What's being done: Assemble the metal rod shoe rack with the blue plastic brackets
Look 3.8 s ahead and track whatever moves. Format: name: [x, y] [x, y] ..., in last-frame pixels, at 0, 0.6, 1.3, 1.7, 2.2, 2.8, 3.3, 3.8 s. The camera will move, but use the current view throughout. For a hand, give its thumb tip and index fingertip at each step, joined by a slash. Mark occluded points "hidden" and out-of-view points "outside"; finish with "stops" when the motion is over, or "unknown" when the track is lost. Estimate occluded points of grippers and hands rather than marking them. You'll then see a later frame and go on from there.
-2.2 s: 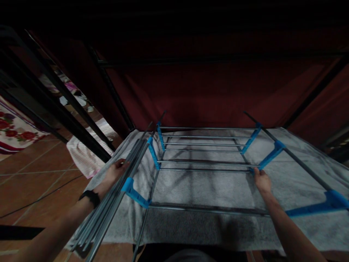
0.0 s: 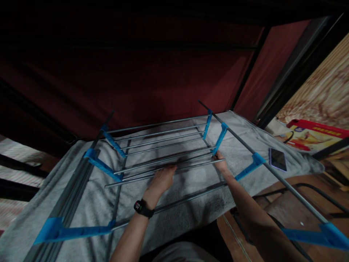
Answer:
gray metal rod: [170, 170] [165, 181] [166, 180] [169, 179] [170, 174] [171, 170] [172, 170] [170, 167]
left hand: [170, 174]/[178, 169] [162, 186]/[170, 180] [174, 180]/[179, 176] [180, 175]/[183, 170] [182, 167]/[184, 163] [184, 163]/[185, 160] [184, 163]/[186, 159] [183, 162]/[186, 157]
right hand: [214, 157]/[212, 151] [214, 166]/[214, 156] [215, 168]/[214, 160] stops

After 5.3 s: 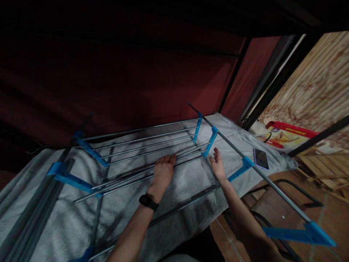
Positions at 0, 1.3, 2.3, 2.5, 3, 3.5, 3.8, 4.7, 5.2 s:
gray metal rod: [155, 168] [161, 164] [159, 160] stops
left hand: [170, 165]/[174, 157] [171, 164]/[175, 158] [170, 160]/[174, 159] [170, 158]/[174, 157] [161, 188]/[167, 180] [89, 187]/[79, 182] [89, 183]/[84, 176] stops
right hand: [211, 159]/[215, 149] [207, 156]/[212, 146] [107, 184]/[100, 185] [97, 187]/[88, 188] [86, 188]/[85, 186] [86, 187]/[83, 184] [86, 187]/[80, 184] [91, 186]/[83, 183] [89, 187]/[88, 186]

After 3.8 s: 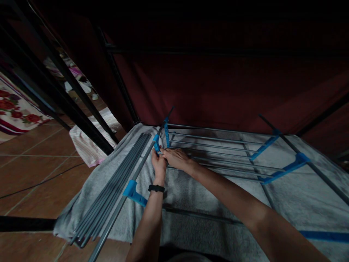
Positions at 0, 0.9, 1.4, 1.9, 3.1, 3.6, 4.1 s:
left hand: [163, 154]/[161, 148] [162, 154]/[161, 148] [162, 155]/[161, 148] [162, 155]/[161, 149] [164, 167]/[160, 160] unknown
right hand: [163, 156]/[159, 152] [164, 157]/[160, 152] [164, 157]/[162, 155] [164, 157]/[161, 153] [202, 175]/[195, 168] [191, 169]/[185, 168] [190, 168]/[185, 167]

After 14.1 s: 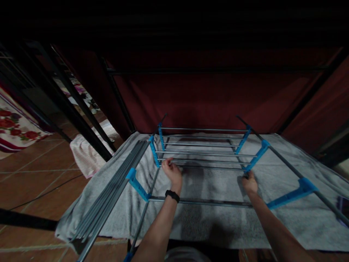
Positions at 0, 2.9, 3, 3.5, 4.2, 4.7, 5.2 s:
gray metal rod: hidden [187, 137] [194, 140] [194, 143] [195, 142] [194, 138] [193, 142]
left hand: [171, 165]/[172, 159] [204, 140]/[204, 141] [206, 141]/[207, 142] [206, 144]/[207, 143] [209, 144]/[211, 143] [210, 141]/[210, 141] [209, 144]/[211, 143]
right hand: [244, 178]/[247, 171] [246, 170]/[247, 162] [250, 167]/[250, 158] [279, 149]/[276, 140] [270, 150]/[263, 143] stops

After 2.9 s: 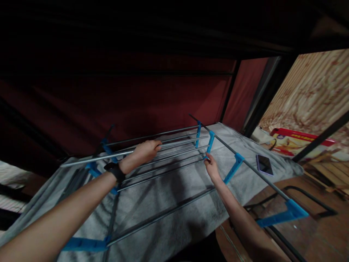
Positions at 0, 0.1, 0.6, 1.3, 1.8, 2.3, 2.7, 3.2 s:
gray metal rod: [142, 149] [151, 150] [153, 153] [154, 152] [151, 148] [152, 152] stops
left hand: [161, 147]/[163, 147] [164, 147]/[166, 147] [165, 149]/[167, 148] [168, 149]/[170, 147] [167, 146]/[169, 145] [168, 149]/[170, 147] stops
right hand: [205, 161]/[205, 154] [207, 158]/[205, 150] [221, 137]/[218, 130] [216, 139]/[211, 134] stops

